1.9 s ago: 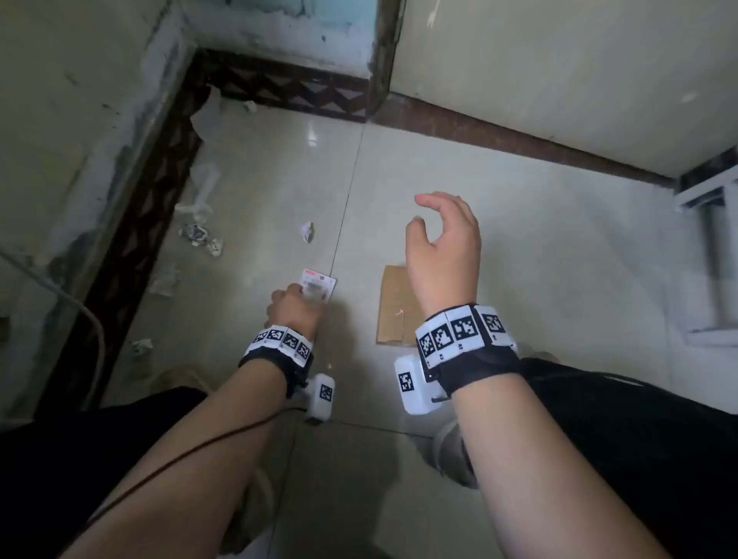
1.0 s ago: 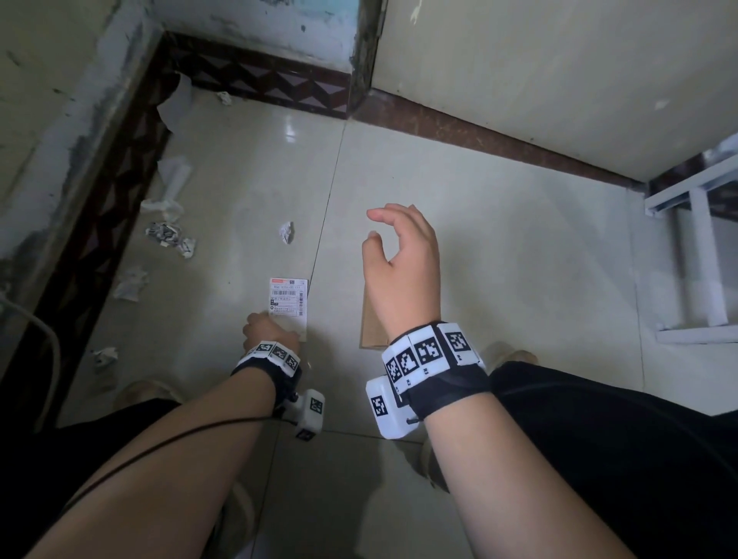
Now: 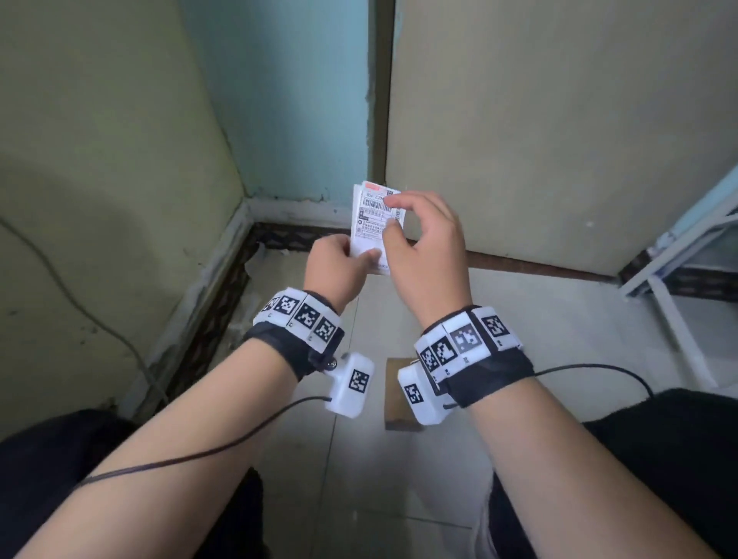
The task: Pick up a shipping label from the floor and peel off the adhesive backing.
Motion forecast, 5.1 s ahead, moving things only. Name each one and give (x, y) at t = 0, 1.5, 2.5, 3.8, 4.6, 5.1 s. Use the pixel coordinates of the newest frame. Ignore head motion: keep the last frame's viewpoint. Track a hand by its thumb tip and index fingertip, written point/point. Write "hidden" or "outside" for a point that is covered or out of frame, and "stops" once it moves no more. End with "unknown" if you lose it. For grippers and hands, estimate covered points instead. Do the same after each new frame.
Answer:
printed shipping label: (375, 225) (379, 261) (363, 261) (364, 263) (366, 293) (368, 291)
left hand: (375, 255)/(367, 263) (369, 281)/(367, 276) (391, 266)/(366, 246) (390, 266)/(367, 240) (377, 249)/(374, 257) (369, 246)/(366, 251)
right hand: (399, 228)/(387, 210) (418, 231)/(405, 218) (393, 240)/(390, 231) (394, 242)/(381, 253) (388, 249)/(381, 267) (393, 249)/(390, 265)

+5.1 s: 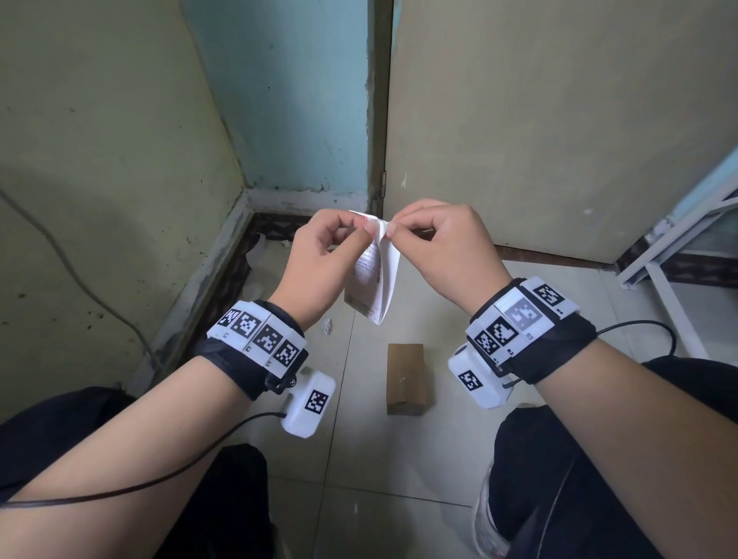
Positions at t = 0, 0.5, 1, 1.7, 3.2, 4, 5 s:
printed shipping label: (371, 270) (364, 277) (365, 275) (383, 285) (380, 285) (363, 272) (356, 270)
label backing paper: hidden hidden hidden hidden (355, 251) (335, 256) (331, 291)
left hand: (372, 226)/(369, 232) (374, 225)/(370, 226) (373, 229)/(367, 224) (374, 221)/(367, 229) (349, 236)/(320, 223) (330, 230)/(305, 218) (321, 264)/(309, 250)
right hand: (396, 229)/(393, 245) (395, 222)/(391, 221) (388, 237)/(381, 238) (393, 241)/(391, 251) (380, 256)/(377, 260) (380, 260)/(378, 265) (392, 234)/(388, 240)

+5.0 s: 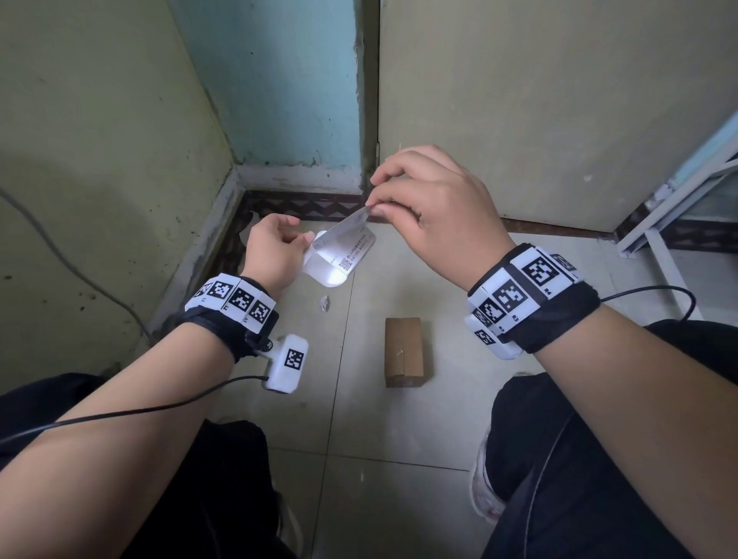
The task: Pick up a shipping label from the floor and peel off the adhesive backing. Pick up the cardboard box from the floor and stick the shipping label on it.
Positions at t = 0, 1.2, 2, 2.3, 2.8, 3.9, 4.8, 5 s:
printed shipping label: (346, 239) (369, 195) (371, 230) (377, 235) (386, 260) (424, 243) (358, 187) (347, 207)
label backing paper: (325, 266) (329, 285) (328, 320) (334, 327) (349, 334) stops
small cardboard box: (404, 352) (404, 352) (404, 352) (404, 352) (404, 352) (406, 327) (354, 238) (351, 230)
left hand: (313, 238)/(300, 224) (310, 245)/(298, 236) (328, 288)/(328, 284) (333, 303)/(334, 303) (349, 301)/(344, 297) (432, 348)/(390, 339) (375, 229)/(350, 213) (339, 203)/(336, 206)
right hand: (382, 200)/(378, 207) (417, 145)/(413, 150) (401, 197)/(400, 195) (404, 209)/(399, 201) (410, 240)/(406, 233) (453, 235)/(449, 227) (389, 169)/(386, 156) (382, 184)/(378, 170)

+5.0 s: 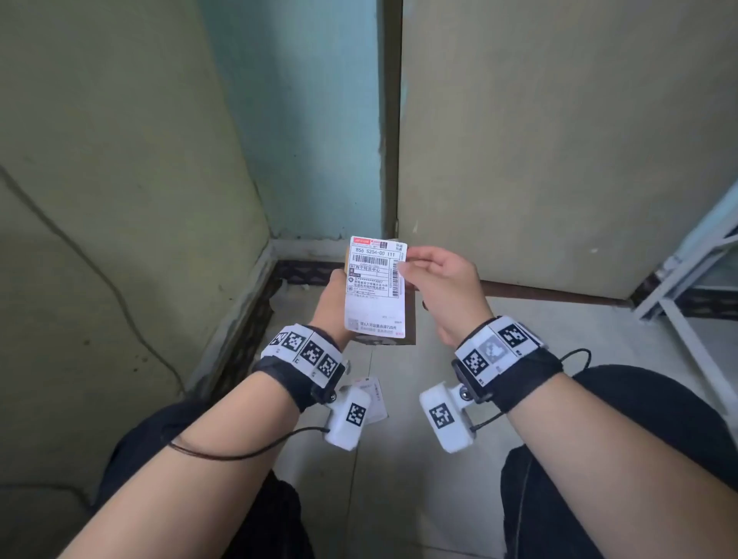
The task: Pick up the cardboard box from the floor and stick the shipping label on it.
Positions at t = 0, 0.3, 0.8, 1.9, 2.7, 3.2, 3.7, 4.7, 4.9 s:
printed shipping label: (376, 287) (382, 278) (392, 261) (390, 278) (382, 283) stops
small cardboard box: (383, 311) (388, 311) (390, 297) (383, 278) (378, 283) (378, 287) stops
left hand: (367, 281)/(364, 282) (393, 292)/(382, 299) (402, 279)/(386, 262) (374, 257)/(376, 263) (342, 250)/(374, 255) (341, 253)/(377, 257) (345, 254)/(378, 260) stops
right hand: (405, 268)/(403, 258) (407, 264)/(405, 258) (416, 251)/(414, 242) (406, 246)/(409, 242) (399, 247)/(403, 243) (395, 250)/(398, 246) stops

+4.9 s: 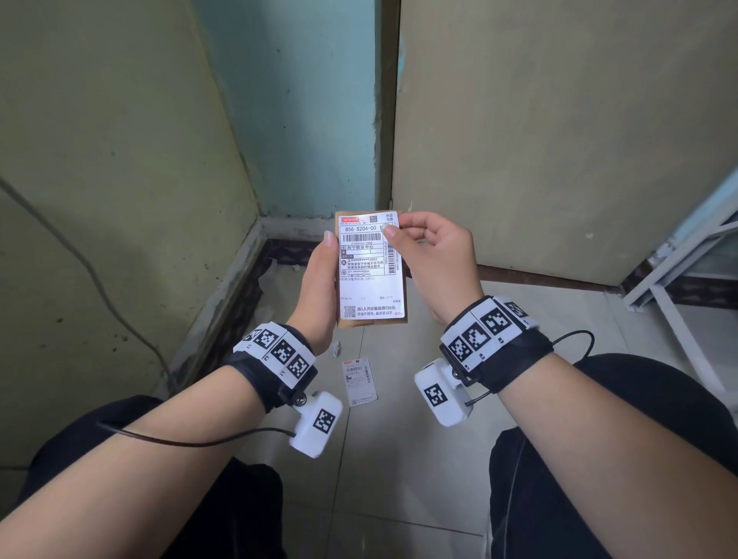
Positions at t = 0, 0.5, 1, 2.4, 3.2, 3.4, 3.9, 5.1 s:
printed shipping label: (371, 265) (372, 264) (372, 264) (373, 267) (371, 268) (371, 269) (368, 267) (381, 282)
small cardboard box: (370, 270) (371, 268) (371, 269) (372, 269) (370, 269) (370, 270) (368, 269) (380, 282)
left hand: (333, 233)/(372, 241) (336, 231)/(370, 238) (336, 233)/(372, 241) (346, 237)/(361, 243) (343, 239)/(353, 245) (342, 238)/(353, 244) (337, 237)/(353, 245) (349, 248)/(355, 246)
right hand: (390, 230)/(394, 227) (390, 232)/(394, 227) (389, 232)/(393, 227) (390, 233)/(395, 228) (388, 231)/(389, 226) (391, 229)/(390, 226) (405, 219)/(398, 215) (377, 232)/(397, 216)

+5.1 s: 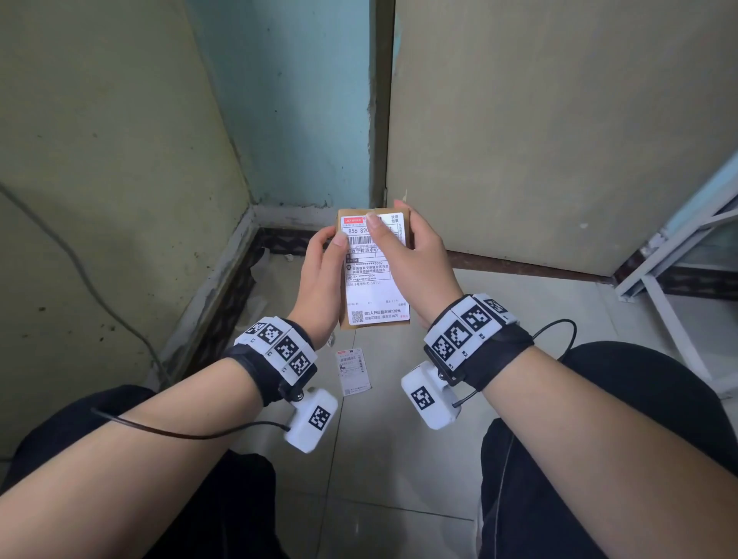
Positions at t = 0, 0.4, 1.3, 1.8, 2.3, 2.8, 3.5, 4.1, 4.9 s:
printed shipping label: (375, 270) (374, 267) (351, 244) (373, 238) (373, 216) (377, 207) (370, 274) (378, 297) (365, 268)
small cardboard box: (374, 270) (373, 267) (351, 248) (375, 241) (375, 227) (378, 221) (368, 274) (378, 297) (365, 270)
left hand: (343, 235)/(348, 234) (347, 226)/(366, 237) (329, 217)/(366, 217) (386, 261)/(375, 212) (343, 223)/(368, 220) (355, 233)/(374, 210) (343, 210)/(377, 242) (353, 227)/(389, 263) (336, 216)/(379, 237)
right hand: (371, 218)/(392, 202) (392, 208)/(379, 208) (332, 272)/(354, 211) (386, 210)/(388, 193) (377, 223)/(378, 205) (388, 244)/(384, 200) (367, 248)/(389, 212) (358, 276)/(387, 248) (335, 303)/(359, 243)

